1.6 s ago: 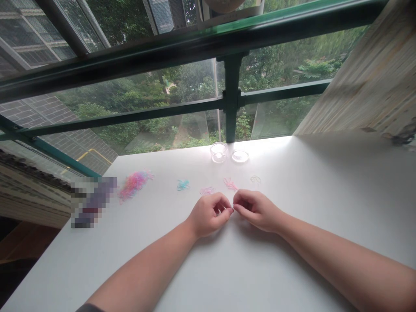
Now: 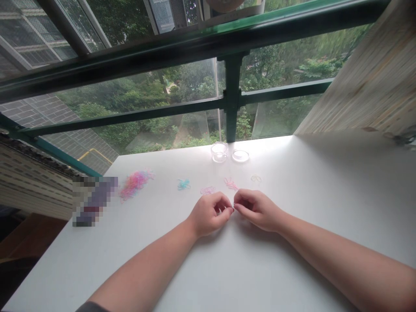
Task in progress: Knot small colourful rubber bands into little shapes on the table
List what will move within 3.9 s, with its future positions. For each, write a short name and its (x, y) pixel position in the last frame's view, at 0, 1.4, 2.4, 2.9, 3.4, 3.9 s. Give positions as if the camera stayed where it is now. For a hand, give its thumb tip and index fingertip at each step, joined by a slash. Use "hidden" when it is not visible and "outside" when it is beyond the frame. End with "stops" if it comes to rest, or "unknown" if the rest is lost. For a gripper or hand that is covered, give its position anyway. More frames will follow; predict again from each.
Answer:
small teal rubber band: (233, 208) (200, 189) (178, 184) hidden hidden hidden
left hand: (230, 211)/(229, 211) (198, 190)/(199, 191) (177, 186)/(179, 185) (168, 184)/(172, 179) (130, 181)/(125, 170) (125, 195)/(127, 189)

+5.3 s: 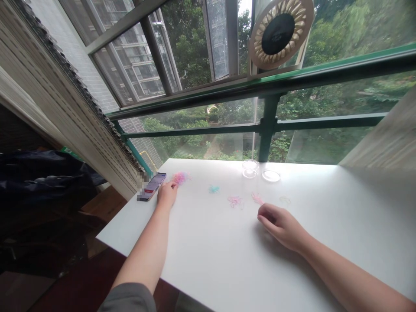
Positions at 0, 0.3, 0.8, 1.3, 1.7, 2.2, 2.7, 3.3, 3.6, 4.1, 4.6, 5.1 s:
small teal rubber band: hidden hidden (174, 181) (200, 184) (251, 212) (253, 226) (252, 224) stops
left hand: (176, 186)/(177, 187) (173, 184)/(174, 184) (173, 184)/(174, 183) (200, 184)/(199, 183) (250, 213)/(251, 213) (251, 226)/(250, 226) (252, 225)/(248, 223) (250, 225)/(251, 224) (251, 225)/(250, 224) (249, 224)/(250, 223) stops
right hand: (261, 218)/(263, 223) (261, 218)/(264, 223) (261, 218)/(264, 223) (261, 218)/(263, 223) (260, 218)/(263, 222) (259, 228)/(261, 230) (258, 228)/(256, 227) (257, 228)/(256, 228) (257, 228)/(255, 227) (262, 228)/(258, 229) stops

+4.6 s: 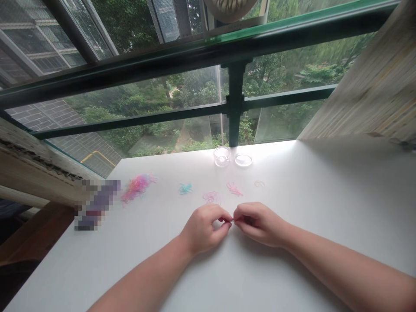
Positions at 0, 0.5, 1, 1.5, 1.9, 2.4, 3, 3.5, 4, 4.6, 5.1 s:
small teal rubber band: (233, 221) (232, 221) (231, 219) (230, 218) (228, 216) (203, 193) (186, 186) (186, 186) hidden hidden hidden
left hand: (227, 224)/(232, 224) (226, 224)/(231, 225) (225, 223)/(230, 224) (225, 222)/(229, 222) (224, 218)/(227, 220) (200, 195)/(202, 196) (183, 188)/(186, 188) (182, 189)/(186, 187) (180, 189)/(185, 184) (169, 197)/(169, 187) (152, 205)/(147, 198)

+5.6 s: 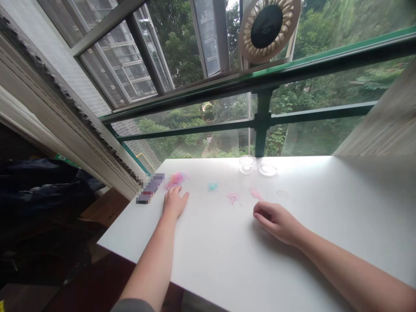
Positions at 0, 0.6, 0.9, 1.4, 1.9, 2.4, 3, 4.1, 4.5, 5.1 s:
small pale rubber band: hidden hidden (183, 190) (185, 187) (242, 173) (284, 186) (248, 212) (252, 214) (252, 215) (250, 212)
left hand: (186, 193)/(181, 188) (184, 192)/(181, 188) (183, 190)/(181, 190) (183, 187)/(183, 184) (240, 173)/(240, 170) (279, 190)/(285, 191) (245, 213)/(248, 213) (247, 213)/(250, 215) (249, 215)/(250, 216) (247, 213)/(249, 213)

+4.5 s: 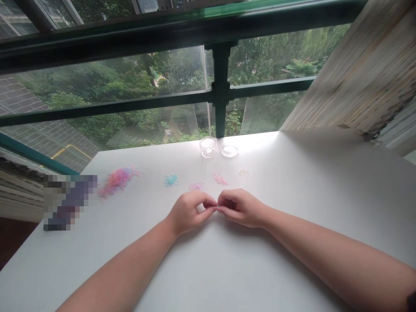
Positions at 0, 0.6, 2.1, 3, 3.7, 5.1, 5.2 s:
small pale rubber band: (217, 206) (215, 203) (215, 204) (183, 181) (167, 177) stops
left hand: (214, 208)/(215, 209) (211, 207)/(214, 205) (211, 206)/(214, 205) (181, 184)/(183, 183) (164, 178)/(167, 177) stops

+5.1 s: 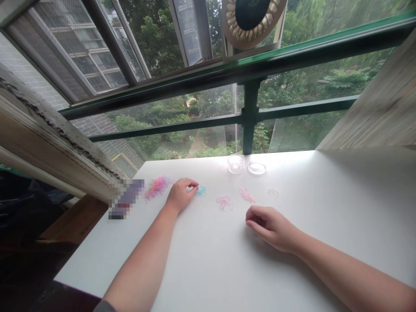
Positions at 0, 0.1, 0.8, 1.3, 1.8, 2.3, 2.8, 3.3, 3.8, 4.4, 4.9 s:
left hand: (195, 188)/(198, 187) (196, 188)/(198, 187) (195, 187)/(198, 185) (201, 197)/(204, 184) (206, 195)/(208, 185) (206, 194)/(209, 187) (206, 195)/(209, 188) (203, 194)/(205, 186) (186, 193)/(180, 186) (185, 189)/(176, 184) (188, 187)/(187, 182)

